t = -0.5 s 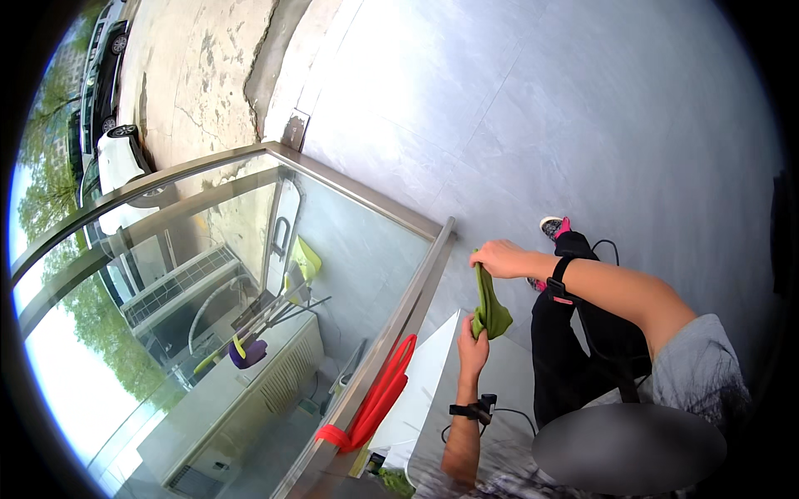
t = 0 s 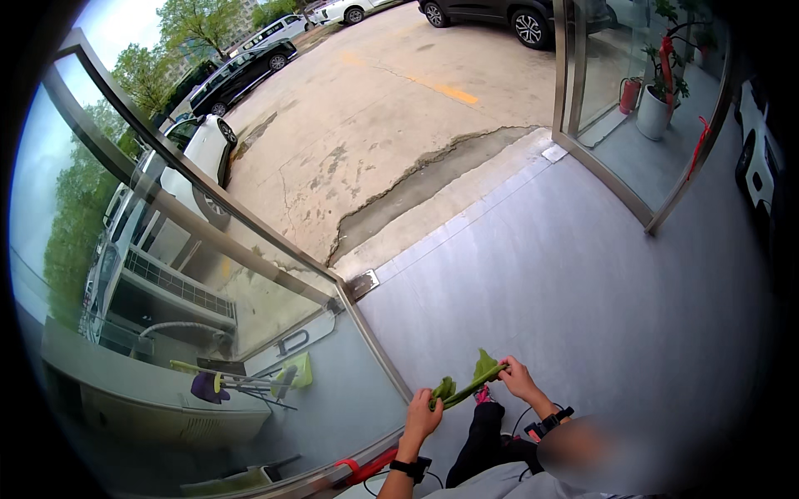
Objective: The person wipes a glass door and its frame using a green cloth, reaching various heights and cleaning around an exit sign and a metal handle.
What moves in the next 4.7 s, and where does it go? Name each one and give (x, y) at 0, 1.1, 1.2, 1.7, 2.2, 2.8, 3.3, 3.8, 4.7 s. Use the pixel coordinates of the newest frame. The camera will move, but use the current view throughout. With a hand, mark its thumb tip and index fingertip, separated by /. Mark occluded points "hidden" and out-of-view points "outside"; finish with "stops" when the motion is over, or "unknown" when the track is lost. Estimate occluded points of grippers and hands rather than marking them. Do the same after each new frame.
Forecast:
green cleaning cloth: (466, 388) (333, 326) (321, 344) (244, 408) (178, 418) (91, 415) (56, 374) (62, 230) (85, 211)
left hand: (440, 399)/(432, 396) (327, 390)/(324, 388) (322, 406)/(322, 404) (268, 449)/(252, 460) (186, 448)/(171, 472) unknown
right hand: (499, 371)/(498, 366) (340, 276)/(337, 272) (327, 289)/(325, 284) (252, 359)/(231, 354) (182, 397)/(151, 379) (91, 409)/(55, 369) unknown

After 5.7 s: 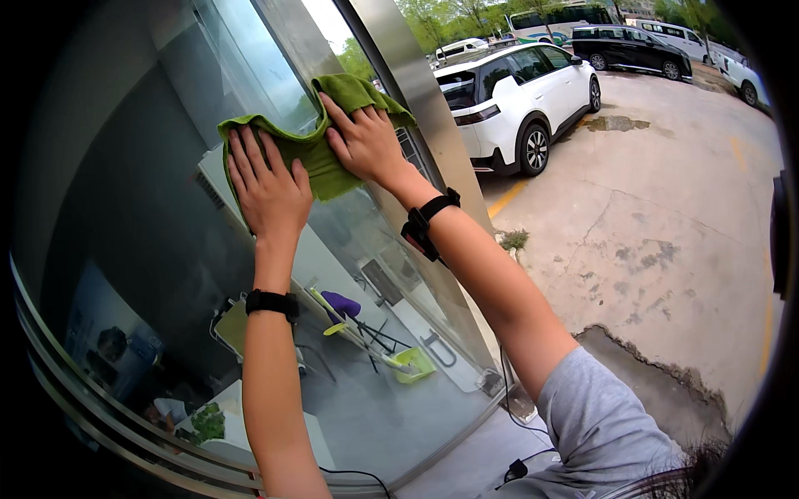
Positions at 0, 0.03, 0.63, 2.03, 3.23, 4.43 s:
green cleaning cloth: (316, 145) (320, 147) (369, 206) (401, 266) (366, 272) (332, 347)
left hand: (291, 160)/(260, 130) (295, 163)/(265, 135) (351, 218)/(321, 195) (376, 271)/(354, 247) (339, 284)/(315, 264) (317, 352)/(296, 338)
right hand: (327, 132)/(318, 95) (331, 133)/(324, 96) (383, 188)/(377, 152) (429, 249)/(423, 219) (396, 241)/(402, 213) (347, 352)/(322, 338)

